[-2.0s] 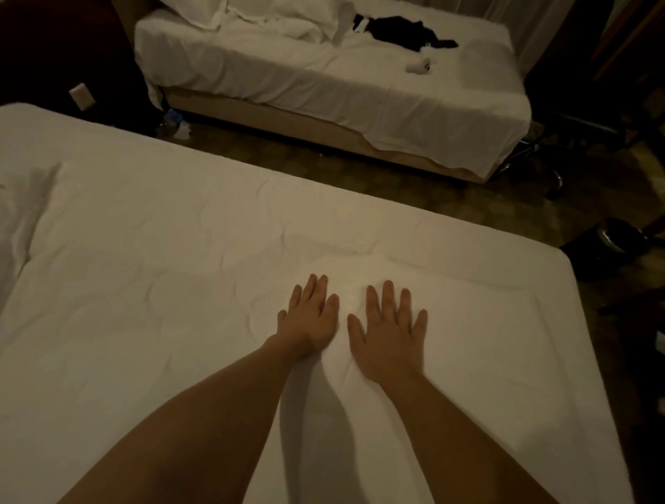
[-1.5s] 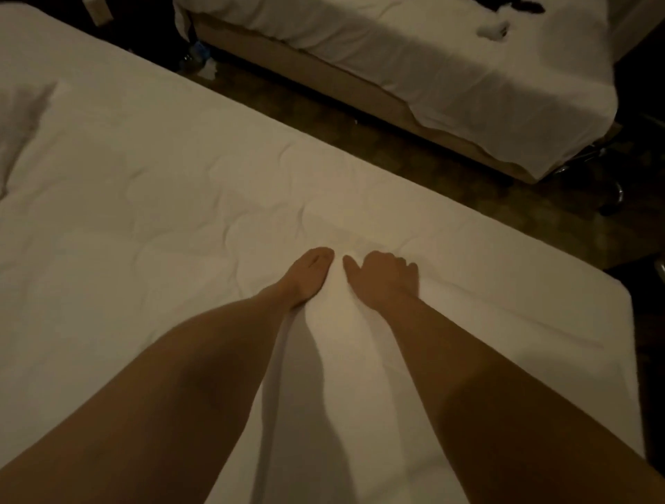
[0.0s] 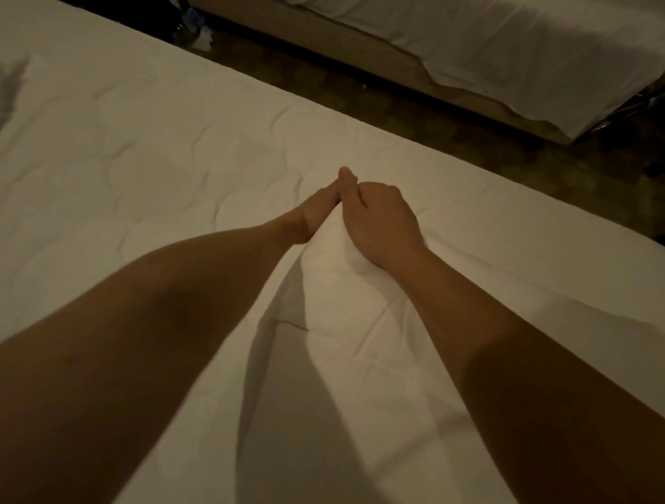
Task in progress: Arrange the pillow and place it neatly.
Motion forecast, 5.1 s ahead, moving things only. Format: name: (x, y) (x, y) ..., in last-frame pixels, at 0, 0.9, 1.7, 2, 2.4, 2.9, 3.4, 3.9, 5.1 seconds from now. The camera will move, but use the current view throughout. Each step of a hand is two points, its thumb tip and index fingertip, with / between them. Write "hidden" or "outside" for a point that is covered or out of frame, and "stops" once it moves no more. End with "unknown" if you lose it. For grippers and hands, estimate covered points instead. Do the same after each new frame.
folded white quilt: (426, 416) (454, 453) (481, 462) (482, 473) (478, 474) (457, 471) (468, 466) (484, 461) outside
left hand: (359, 173)/(364, 202) (466, 219)/(418, 234) (532, 232)/(463, 251) (510, 234)/(438, 242) (517, 230)/(438, 238) outside/(604, 297) outside/(660, 320) outside outside
right hand: (345, 170)/(344, 214) (528, 262)/(527, 296) (627, 277)/(616, 293) (634, 288)/(660, 330) (635, 286)/(660, 333) outside/(647, 302) outside/(634, 322) outside/(653, 323) outside

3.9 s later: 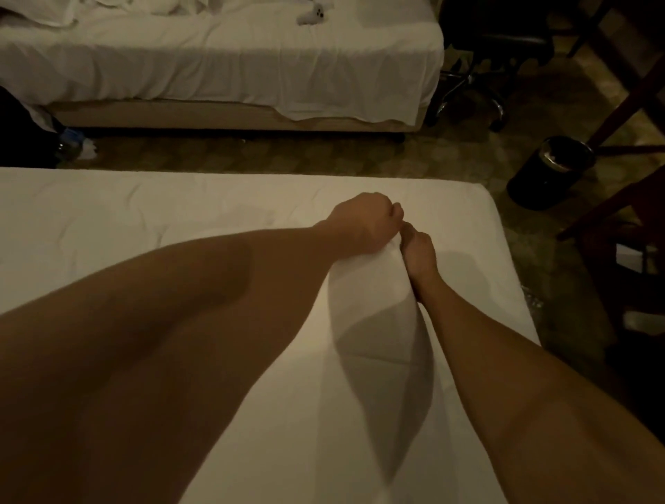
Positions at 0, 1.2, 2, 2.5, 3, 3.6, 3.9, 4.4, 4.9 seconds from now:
folded white quilt: (317, 395) outside outside (289, 442) (294, 429) (292, 417) (179, 383) (141, 381) (162, 357)
left hand: (393, 200)/(379, 228) outside outside (153, 476)/(86, 415) (185, 475)/(97, 423) outside/(31, 462) outside outside outside
right hand: (404, 224)/(388, 242) outside outside (327, 492)/(430, 422) (325, 479)/(431, 432) outside/(406, 470) outside/(206, 448) outside/(37, 381) outside

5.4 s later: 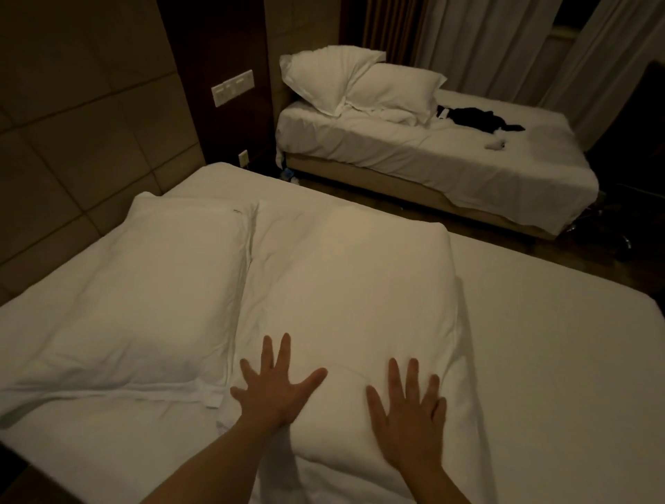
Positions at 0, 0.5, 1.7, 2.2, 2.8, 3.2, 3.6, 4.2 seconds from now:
white pillow with small tag: (156, 296) (156, 296) (183, 273) (158, 254) (281, 272) (351, 296) (359, 296) (362, 309)
left hand: (322, 370)/(282, 337) (239, 319)/(199, 299) (156, 253)/(133, 253) (123, 208)/(101, 223) (244, 179)/(217, 195) (320, 232)/(283, 236) (334, 245)/(286, 237) (335, 268)/(284, 249)
right hand: (372, 388)/(397, 359) (266, 339)/(301, 313) (177, 252)/(210, 267) (164, 208)/(192, 227) (314, 179)/(343, 215) (393, 233)/(415, 260) (405, 262)/(452, 288) (396, 287)/(452, 303)

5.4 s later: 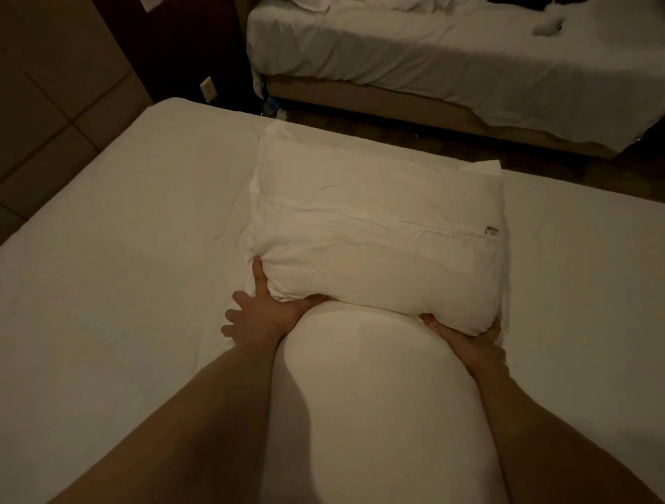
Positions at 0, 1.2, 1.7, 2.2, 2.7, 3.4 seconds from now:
white pillow with small tag: (374, 322) (347, 300) (127, 227) (104, 225) (88, 251) (88, 251)
left hand: (332, 290)/(253, 253) (249, 249)/(202, 235) outside outside outside outside
right hand: (422, 313)/(495, 315) (379, 281)/(471, 291) (18, 173)/(172, 213) (31, 163)/(125, 183) outside outside

